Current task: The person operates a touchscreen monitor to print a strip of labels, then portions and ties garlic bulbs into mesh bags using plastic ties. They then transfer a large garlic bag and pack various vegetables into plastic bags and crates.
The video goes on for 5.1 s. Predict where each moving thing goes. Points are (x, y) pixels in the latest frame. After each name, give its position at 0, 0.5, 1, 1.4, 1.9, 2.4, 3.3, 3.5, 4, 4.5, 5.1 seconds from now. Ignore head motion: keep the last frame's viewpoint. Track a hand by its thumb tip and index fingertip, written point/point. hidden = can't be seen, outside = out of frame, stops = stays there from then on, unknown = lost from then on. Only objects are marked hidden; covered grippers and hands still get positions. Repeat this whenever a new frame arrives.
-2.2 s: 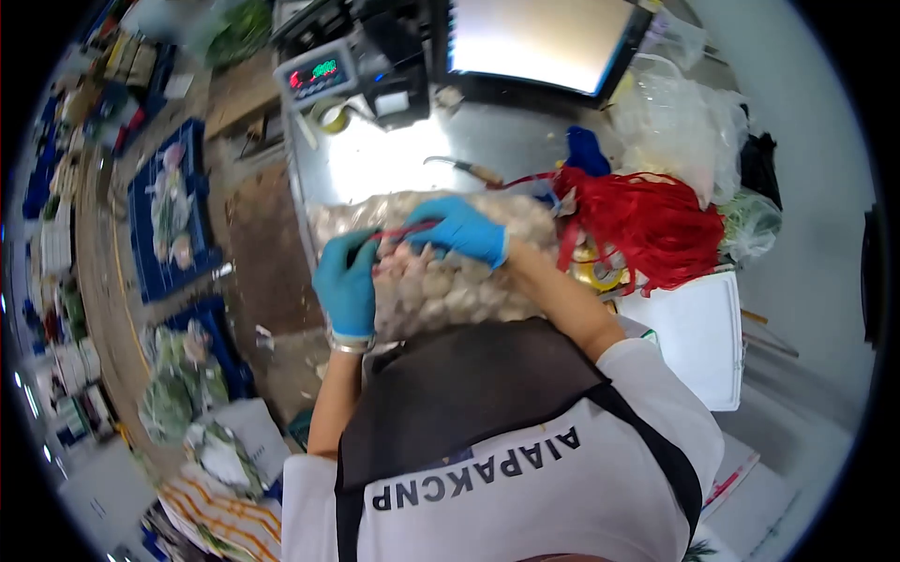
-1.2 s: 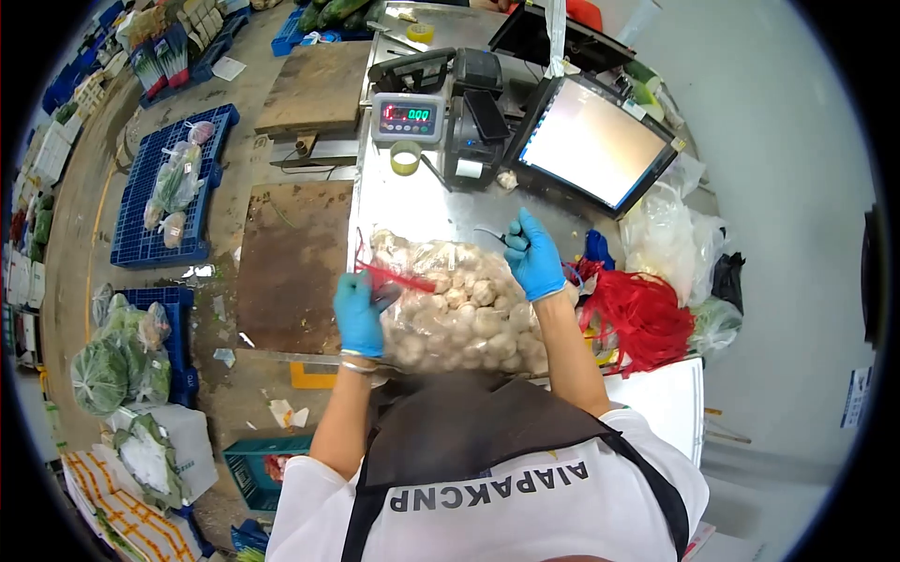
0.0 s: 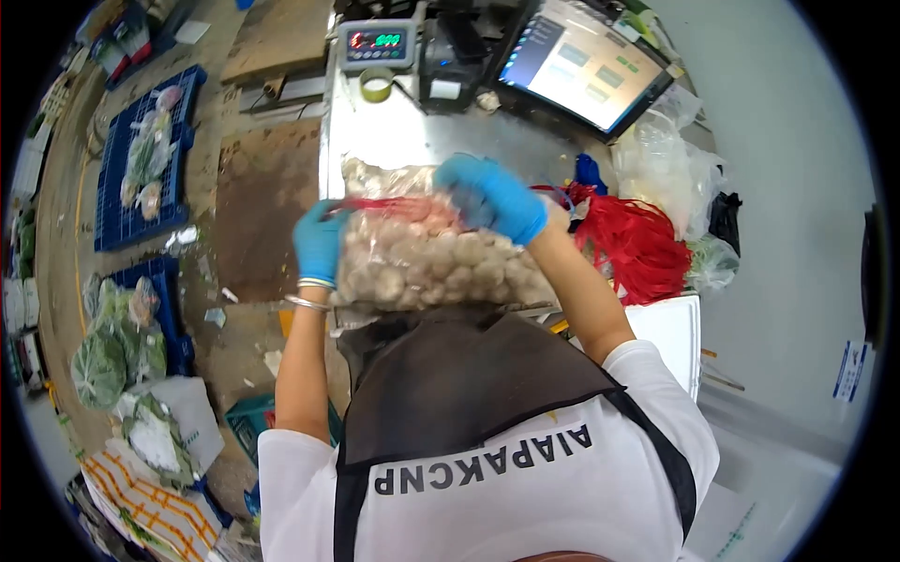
red mesh bag: (404, 211) (461, 183) (427, 161) (366, 152) (338, 164) (346, 159) (329, 173) (339, 178) (332, 197) (385, 187) (384, 193)
handful of white garlic bulbs: hidden hidden hidden hidden hidden hidden hidden hidden (476, 202) (530, 175) (522, 162)
left hand: (340, 207)/(336, 195) (388, 223)/(380, 230) (365, 178)/(373, 172) (296, 159)/(299, 156) (290, 177)/(301, 178) (308, 182)/(318, 182) (295, 194)/(300, 194) (304, 196)/(309, 195) (300, 221)/(305, 218) (344, 195)/(350, 190) (347, 216)/(354, 214)
right hand: (453, 173)/(447, 181) (495, 128)/(485, 134) (469, 128)/(468, 132) (454, 127)/(451, 141) (485, 137)/(481, 118) (529, 65)/(544, 62) (505, 214)/(504, 186) (501, 196)/(495, 181) (475, 211)/(468, 189) (515, 177)/(509, 172) (470, 233)/(455, 230)

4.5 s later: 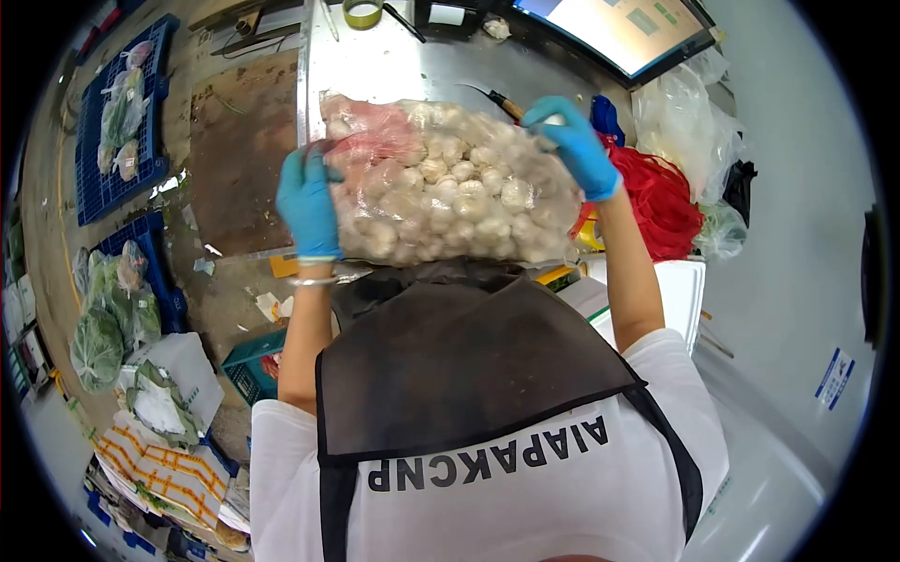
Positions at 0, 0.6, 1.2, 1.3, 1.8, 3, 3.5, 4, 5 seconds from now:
red mesh bag: (371, 136) (370, 141) (387, 133) (410, 130) (390, 107) (391, 137) (364, 137) (346, 134) (376, 140)
handful of white garlic bulbs: (553, 126) (549, 115) (542, 98) (556, 118) (395, 78) hidden hidden hidden hidden
handful of white garlic bulbs: hidden hidden hidden hidden hidden hidden hidden (452, 173) (536, 155)
left hand: (320, 151)/(327, 142) (326, 172)/(334, 167) (347, 151)/(355, 143) (368, 142)/(377, 135) (365, 153)/(362, 130) (329, 100)/(346, 91) (288, 102)/(304, 92) (263, 105)/(274, 99) (355, 79)/(364, 79)
right hand: (534, 128)/(527, 120) (475, 187)/(456, 182) (549, 89)/(516, 51) (552, 112)/(488, 83) (400, 54)/(382, 67) (464, 193)/(458, 188) (465, 167)/(452, 163) (457, 184)/(436, 170) (549, 138)/(500, 121)

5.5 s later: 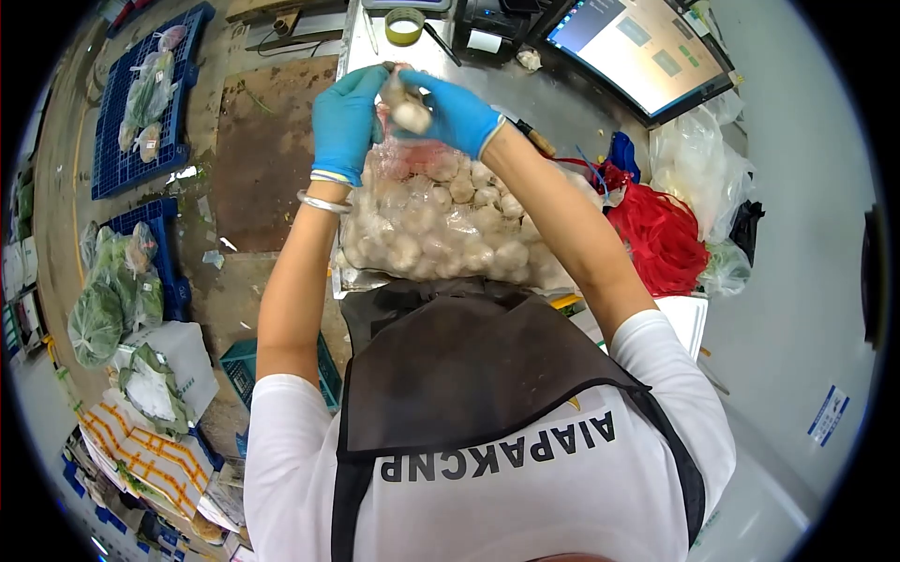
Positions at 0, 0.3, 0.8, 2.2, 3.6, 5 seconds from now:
red mesh bag: (408, 150) (400, 97) (404, 116) (402, 121) (404, 120) (413, 107)
left hand: (377, 72)/(388, 69) (318, 49)/(333, 50) (342, 80)/(363, 78) (344, 89)/(363, 87) (345, 92)/(364, 91) (345, 71)/(363, 65)
right hand: (411, 69)/(397, 77) (459, 33)/(446, 18) (437, 213)/(426, 211) (453, 219)/(447, 182) (464, 167)/(461, 152) (459, 163)/(451, 168)

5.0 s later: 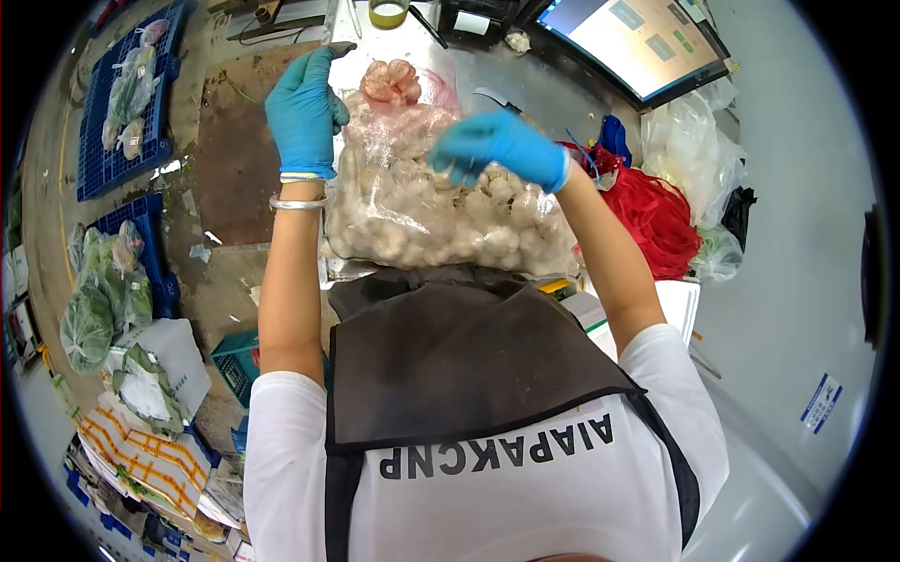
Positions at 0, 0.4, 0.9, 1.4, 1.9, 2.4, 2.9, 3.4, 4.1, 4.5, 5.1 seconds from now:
red mesh bag: (397, 90) (393, 102) (396, 108) (392, 109) (389, 110) (399, 103) (389, 105) (409, 107) (387, 94) (387, 98) (354, 70)
handful of white garlic bulbs: hidden hidden hidden hidden hidden hidden (396, 215) (483, 156) hidden hidden hidden
left hand: (325, 54)/(344, 48) (339, 68)/(359, 65) (344, 71)/(363, 69) (343, 75)/(362, 70) (333, 79)/(355, 73) (352, 66)/(369, 63) (327, 77)/(345, 72) (393, 72)/(405, 69) (317, 58)/(337, 53) (320, 73)/(340, 67) (213, 3)/outside
right hand: (446, 147)/(438, 153) (415, 188)/(411, 185) (413, 184)/(408, 174) (412, 201)/(415, 197) (401, 228)/(390, 208) (405, 235)/(408, 227) (407, 219)/(401, 198) (481, 119)/(455, 127) (454, 204)/(434, 192) (481, 176)/(447, 156) (506, 73)/(490, 49)

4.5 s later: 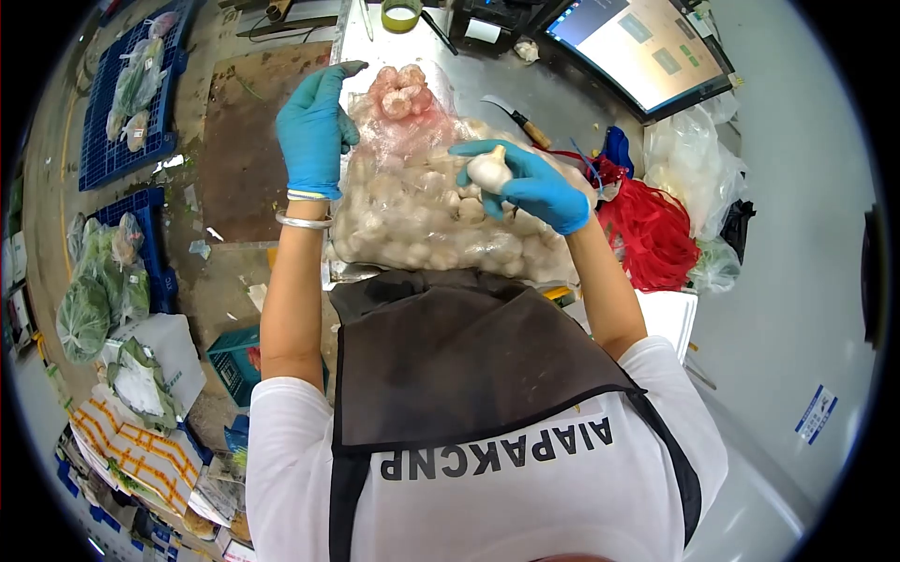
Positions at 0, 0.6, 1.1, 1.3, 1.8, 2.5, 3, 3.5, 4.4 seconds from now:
red mesh bag: (401, 101) (371, 72) (253, 125) (253, 154) (248, 160) (241, 163) (218, 155) (203, 176) (497, 72)
left hand: (338, 72)/(358, 68) outside (207, 101)/(218, 100) (218, 144)/(225, 144) (217, 182)/(216, 182) (197, 226)/(174, 236) (174, 118)/(190, 120) unknown
right hand: (493, 182)/(460, 162) (522, 83)/(506, 58) (512, 142)/(496, 130) (504, 150)/(488, 139) (488, 170)/(472, 159) (502, 182)/(489, 171) (456, 154)/(444, 144) (176, 156)/(190, 136) (464, 206)/(460, 220)

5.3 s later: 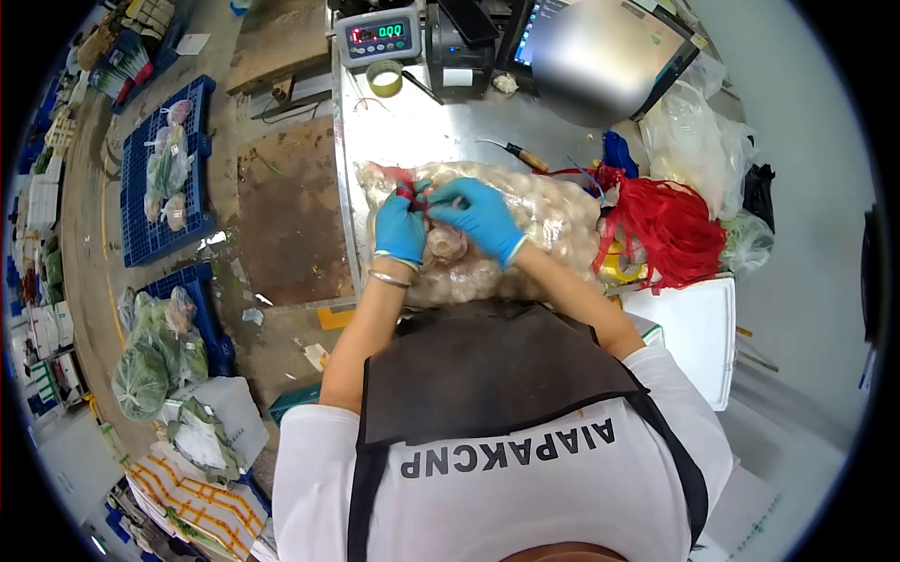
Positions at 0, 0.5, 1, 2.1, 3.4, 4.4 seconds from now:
red mesh bag: (440, 236) (441, 236) (437, 244) (324, 444) hidden hidden
left hand: (407, 190)/(418, 183) (426, 213)/(428, 220) (423, 216)/(432, 208) (320, 448)/(323, 447) (482, 288)/(470, 251) (466, 294)/(449, 279)
right hand: (439, 201)/(443, 183) (429, 199)/(439, 199) (455, 230)/(446, 227) (307, 313)/(300, 295) (516, 191)/(519, 137) (515, 178)/(512, 175)

